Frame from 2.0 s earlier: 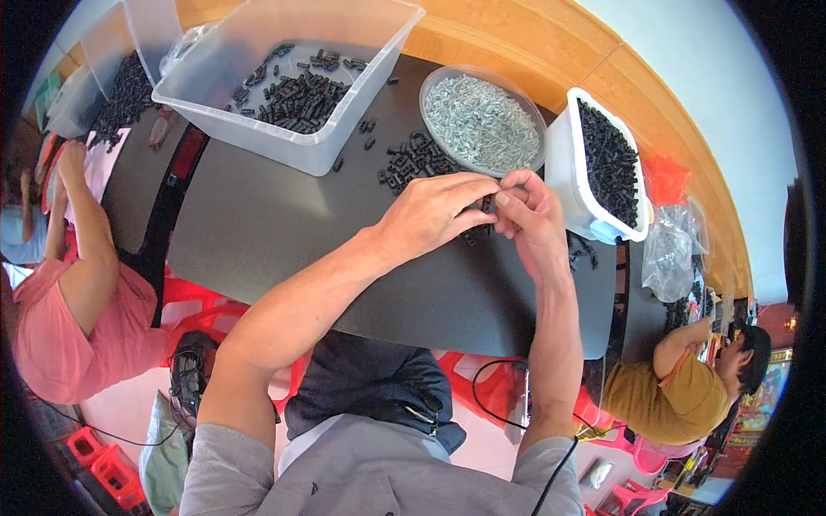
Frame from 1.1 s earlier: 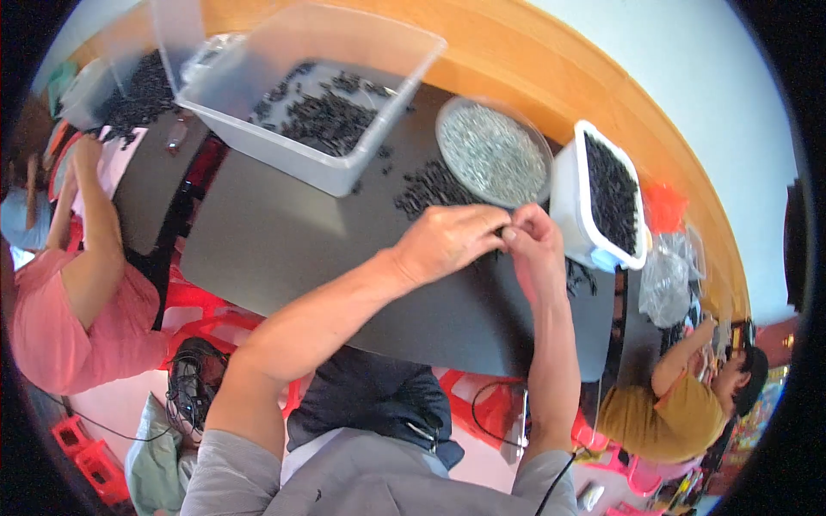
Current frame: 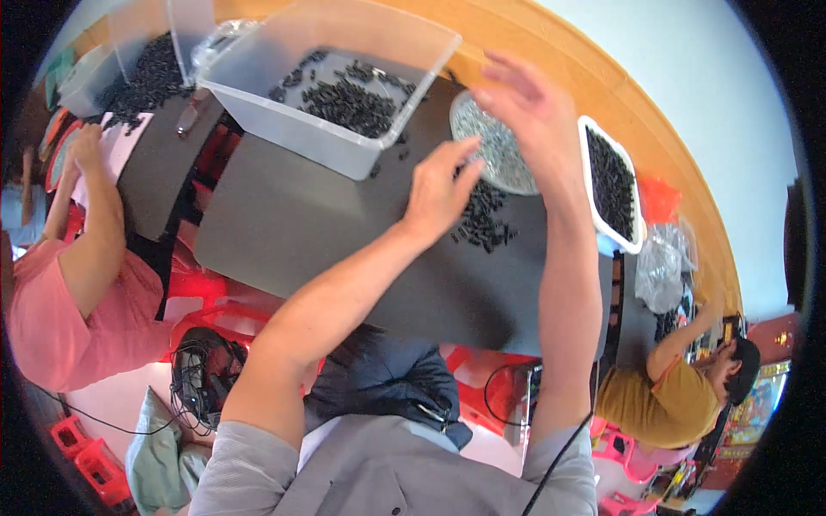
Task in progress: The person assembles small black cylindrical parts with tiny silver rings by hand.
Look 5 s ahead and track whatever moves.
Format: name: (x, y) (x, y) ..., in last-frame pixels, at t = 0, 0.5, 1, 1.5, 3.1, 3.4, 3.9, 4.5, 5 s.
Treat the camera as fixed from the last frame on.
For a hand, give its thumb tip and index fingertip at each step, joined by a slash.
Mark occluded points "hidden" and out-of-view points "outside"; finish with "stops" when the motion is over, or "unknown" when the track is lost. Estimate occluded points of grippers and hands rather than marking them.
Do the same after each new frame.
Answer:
small black cylindrical part: hidden (474, 236) (485, 208) (493, 169) (469, 146) (470, 146) (473, 150) (481, 158) (460, 130)
left hand: (479, 166)/(475, 140) (458, 138)/(462, 134) (482, 160)/(484, 159) (485, 167)/(490, 166) (468, 152)/(471, 141) (469, 151)/(472, 141) (473, 154)/(478, 142) (477, 160)/(484, 151) (458, 132)/(460, 124)
right hand: (485, 91)/(487, 67) (483, 237)/(482, 232) (488, 213)/(495, 207) (498, 172)/(501, 167) (506, 170)/(503, 164) (507, 169)/(504, 166) (508, 161)/(505, 155) (501, 158)/(499, 151) (487, 178)/(483, 169)

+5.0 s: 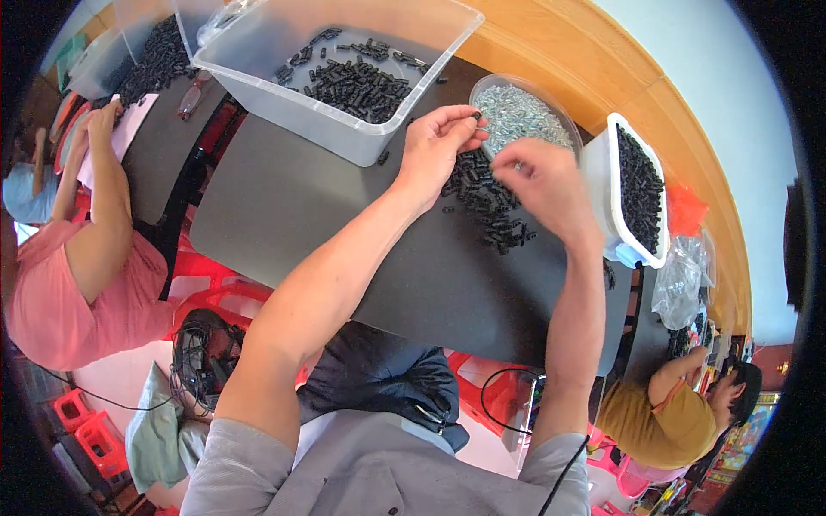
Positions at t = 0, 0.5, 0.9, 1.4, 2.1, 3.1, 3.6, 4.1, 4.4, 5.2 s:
small black cylindrical part: (476, 116) (475, 118) (497, 135) (500, 140) (498, 140) (498, 139) (506, 146) (501, 157) stops
small black cylindrical cap: hidden hidden (517, 133) (505, 136) (501, 138) (501, 137) (507, 142) (503, 153) stops
left hand: (473, 119)/(477, 110) (471, 121)/(474, 113) (490, 138)/(493, 134) (493, 143)/(495, 137) (488, 141)/(490, 138) (490, 141)/(491, 135) (507, 161)/(501, 126) (500, 168)/(508, 127) (502, 173)/(509, 133) (506, 171)/(509, 140)
right hand: (503, 172)/(499, 162) (451, 213)/(451, 209) (521, 131)/(518, 126) (511, 131)/(510, 125) (509, 132)/(506, 127) (510, 132)/(508, 128) (514, 134)/(514, 127) (505, 147)/(508, 137) (504, 148)/(517, 137) (512, 158)/(521, 150)

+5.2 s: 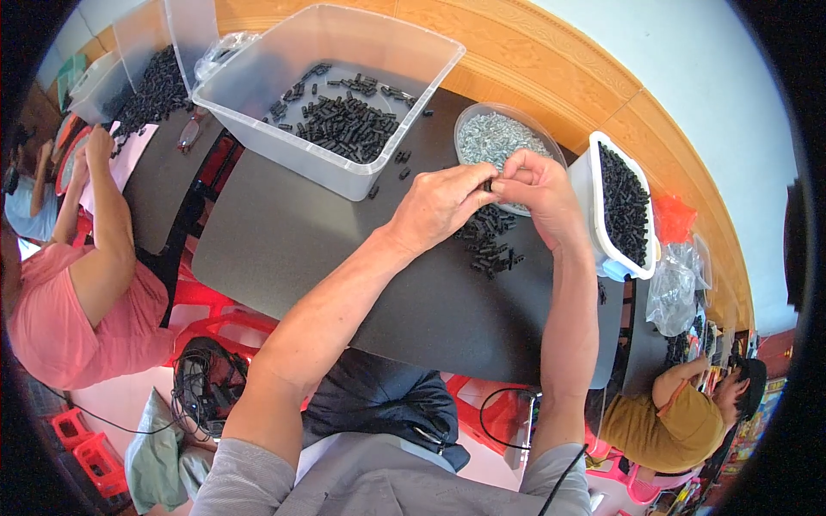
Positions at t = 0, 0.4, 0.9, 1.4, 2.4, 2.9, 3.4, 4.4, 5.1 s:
small black cylindrical part: hidden hidden hidden (522, 257) (501, 216) (498, 200) (468, 163) (483, 172) (480, 172)
tiny silver ring: hidden hidden hidden hidden hidden hidden hidden (527, 171) (488, 173)
left hand: (492, 198)/(493, 169) (489, 198)/(489, 170) (453, 158)/(458, 136) (468, 171)/(477, 154) (504, 223)/(507, 211) (495, 206)/(502, 188) (467, 170)/(468, 157) (480, 180)/(478, 167) (481, 179)/(479, 164)
right hand: (496, 185)/(504, 177) (487, 185)/(498, 178) (497, 116)/(496, 89) (530, 265)/(530, 251) (523, 247)/(525, 238) (558, 289)/(558, 280) (544, 237)/(545, 232) (527, 172)/(532, 172) (496, 177)/(498, 171)

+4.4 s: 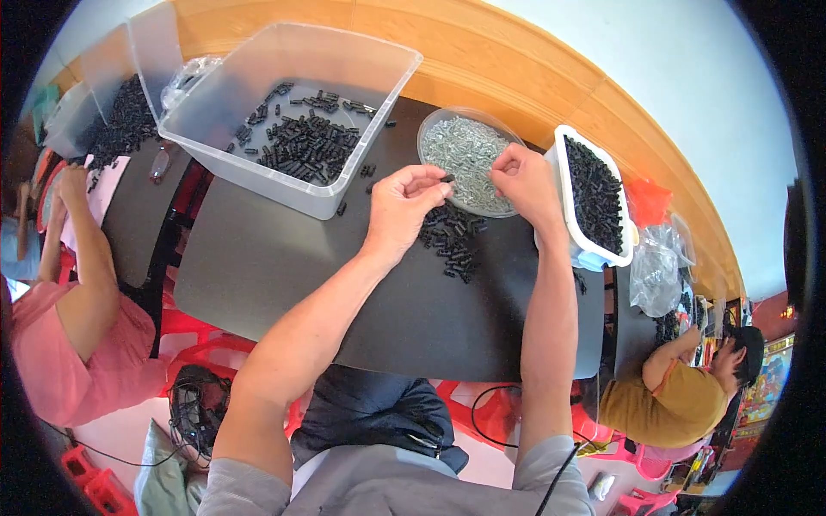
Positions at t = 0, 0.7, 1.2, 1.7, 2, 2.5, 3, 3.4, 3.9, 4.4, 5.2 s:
small black cylindrical part: (448, 178) (445, 178) (450, 183) (453, 187) (451, 182) (453, 185) (441, 164) (440, 163) (441, 164) (444, 165) (458, 185)
tiny silver ring: (493, 172) (453, 179) (458, 178) (458, 183) (457, 182) hidden hidden hidden hidden hidden hidden
small black cylindrical cap: hidden hidden hidden hidden hidden hidden hidden hidden (463, 261) (463, 262) (486, 173)
left hand: (446, 186)/(443, 173) (447, 185)/(443, 170) (451, 192)/(451, 177) (452, 193)/(450, 178) (450, 188)/(448, 178) (451, 190)/(450, 178) (441, 170)/(441, 161) (440, 170)/(445, 158) (442, 171)/(445, 159) (444, 174)/(448, 161) (456, 189)/(459, 176)
right hand: (494, 173)/(499, 172) (461, 182)/(463, 175) (471, 174)/(470, 169) (471, 186)/(471, 179) (472, 185)/(472, 179) (465, 183)/(466, 179) (481, 218)/(479, 212) (463, 276)/(466, 266) (459, 268)/(466, 258) (464, 268)/(468, 256) (495, 173)/(487, 164)

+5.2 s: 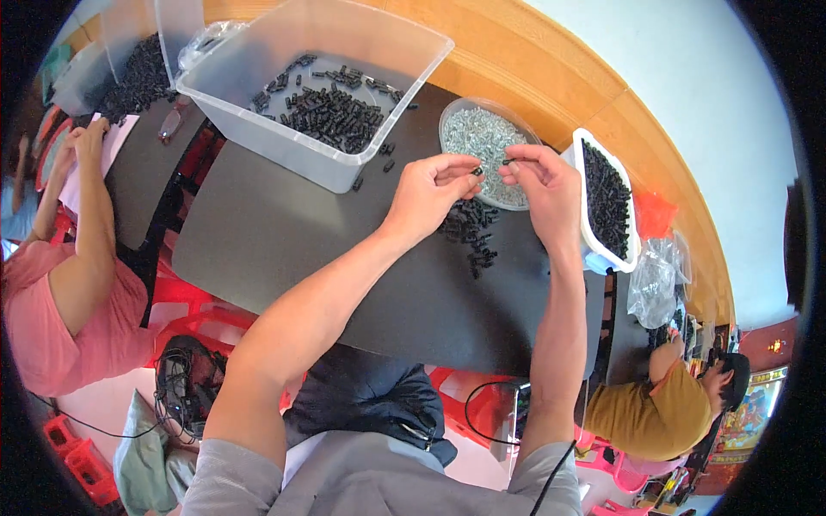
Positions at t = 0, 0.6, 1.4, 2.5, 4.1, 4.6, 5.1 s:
small black cylindrical cap: (506, 163) (484, 167) (481, 171) (474, 166) (473, 173) stops
right hand: (515, 164)/(508, 154) (493, 167)/(490, 158) (489, 165)/(485, 159) (481, 161)/(480, 158) (475, 171)/(472, 175) (475, 169)/(474, 174) (477, 173)/(471, 181)

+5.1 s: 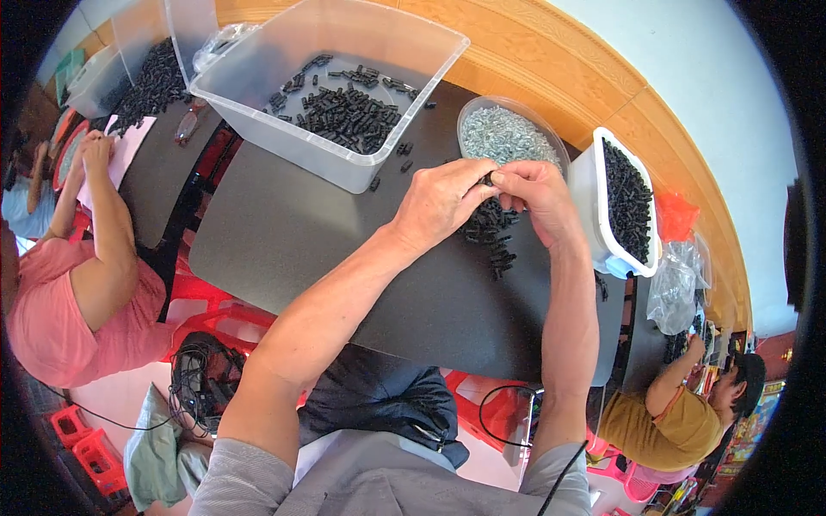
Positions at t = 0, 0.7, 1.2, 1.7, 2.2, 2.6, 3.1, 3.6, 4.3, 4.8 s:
small black cylindrical part: (488, 179) (508, 164) hidden hidden hidden hidden hidden hidden hidden hidden
small black cylindrical cap: (489, 175) (508, 160) hidden hidden hidden hidden hidden hidden hidden hidden
small black cylindrical part: hidden hidden (489, 274) (498, 266) (490, 163) (473, 154) (477, 156) (479, 164) (489, 173) (492, 182)
tiny silver ring: hidden hidden hidden hidden hidden hidden (507, 185) (516, 164) (509, 167) (498, 177)
left hand: (495, 192)/(496, 166) (490, 182)/(491, 140) (466, 162)/(473, 144) (488, 180)/(496, 164) (484, 164)/(487, 156) (466, 150)/(471, 145) (474, 163)/(475, 150) (479, 171)/(481, 158) (483, 177)/(486, 167) (489, 184)/(491, 173)
right hand: (494, 175)/(489, 183) (505, 163)/(508, 164) (505, 221)/(506, 217) (504, 267)/(514, 264) (501, 168)/(497, 161) (533, 179)/(524, 176) (513, 184)/(509, 181) (522, 171)/(517, 162) (513, 169)/(511, 160) (508, 176)/(506, 166)

